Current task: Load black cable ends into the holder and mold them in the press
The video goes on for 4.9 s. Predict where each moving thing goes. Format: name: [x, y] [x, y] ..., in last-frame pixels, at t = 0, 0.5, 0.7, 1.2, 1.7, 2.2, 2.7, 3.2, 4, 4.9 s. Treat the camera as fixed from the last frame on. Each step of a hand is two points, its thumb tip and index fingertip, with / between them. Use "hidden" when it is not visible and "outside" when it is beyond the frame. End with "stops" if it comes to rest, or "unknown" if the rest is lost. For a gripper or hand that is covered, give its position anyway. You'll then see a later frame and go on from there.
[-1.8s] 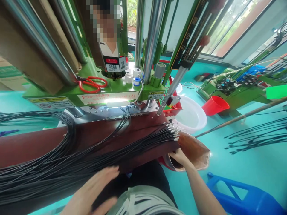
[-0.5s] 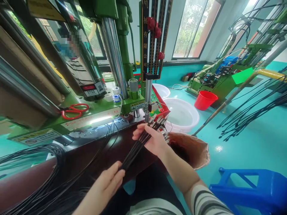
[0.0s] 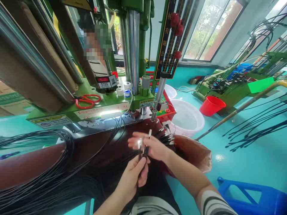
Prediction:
bunch of black cables with metal plugs: [143, 158] [145, 158] [143, 152] [146, 148] [143, 145] [143, 145] [141, 143] [136, 152] [135, 152] [134, 145]
slotted metal holder bar: hidden hidden hidden hidden hidden hidden hidden hidden [143, 132] [149, 127]
left hand: [146, 156]/[148, 162] [147, 149]/[151, 153] [145, 145]/[148, 147] [151, 145]/[152, 145] [148, 139]/[148, 140] [151, 145]/[149, 141] [147, 140]/[147, 145] [140, 140]/[139, 145] [144, 143]/[141, 147] [141, 136]/[142, 138]
right hand: [143, 140]/[134, 133] [135, 137]/[128, 139] [143, 123]/[139, 127] [153, 123]/[146, 124] [155, 129]/[155, 132] [157, 124]/[160, 128] [152, 121]/[147, 113] [124, 144]/[118, 137] [149, 136]/[148, 138] [154, 134]/[149, 131]

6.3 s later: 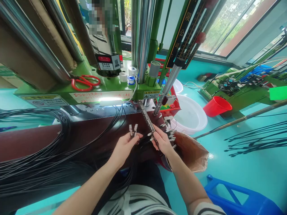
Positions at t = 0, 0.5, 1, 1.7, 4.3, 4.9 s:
slotted metal holder bar: [148, 121] [144, 122] [141, 123] [144, 125] [142, 126] [141, 124]
left hand: [138, 136]/[139, 136] [143, 133]/[140, 137] [144, 135]/[142, 138] [137, 131]/[138, 135] unknown
right hand: [155, 132]/[151, 123] [152, 134]/[148, 126] stops

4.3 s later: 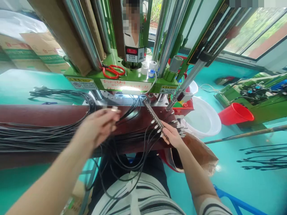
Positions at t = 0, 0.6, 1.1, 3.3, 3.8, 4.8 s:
bunch of black cables with metal plugs: [147, 136] [148, 130] [147, 129] [158, 142] [150, 131] [144, 132]
slotted metal holder bar: [155, 118] [155, 114] [155, 116] [174, 129] [151, 116] [136, 120]
right hand: [163, 128]/[159, 120] [164, 128]/[159, 121] [164, 127]/[159, 121] [181, 145]/[174, 133] [162, 122]/[157, 118] [153, 117]/[147, 117]

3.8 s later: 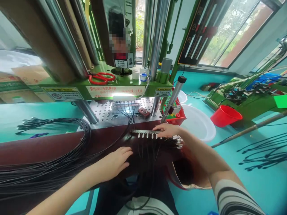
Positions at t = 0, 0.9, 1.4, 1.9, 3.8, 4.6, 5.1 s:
bunch of black cables with metal plugs: [147, 147] [141, 149] [143, 147] stops
slotted metal holder bar: [146, 131] [133, 138] [134, 136] stops
bunch of black cables with molded ends: [130, 117] [130, 119] [127, 117] [127, 118] [129, 115] [1, 139] [13, 121]
dark slotted metal holder bar: [126, 105] hidden hidden hidden hidden [131, 116] [139, 121]
left hand: [130, 162]/[135, 154] [133, 115]/[134, 115] [134, 116]/[134, 116] [133, 116]/[134, 116] [130, 109]/[135, 110] [45, 134]/[51, 137] [43, 112]/[41, 113]
right hand: [158, 136]/[152, 132] [149, 132]/[143, 133] unknown

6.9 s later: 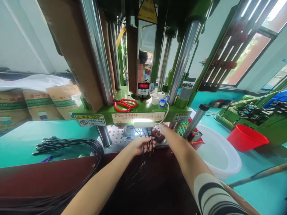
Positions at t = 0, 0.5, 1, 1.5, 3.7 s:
left hand: [152, 138]/[153, 138] [149, 133]/[150, 134] [137, 127]/[137, 129] [130, 130]/[130, 129] [138, 130]/[138, 130]

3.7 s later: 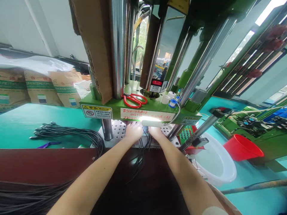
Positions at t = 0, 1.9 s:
left hand: [142, 128]/[141, 128] [147, 131]/[144, 130]

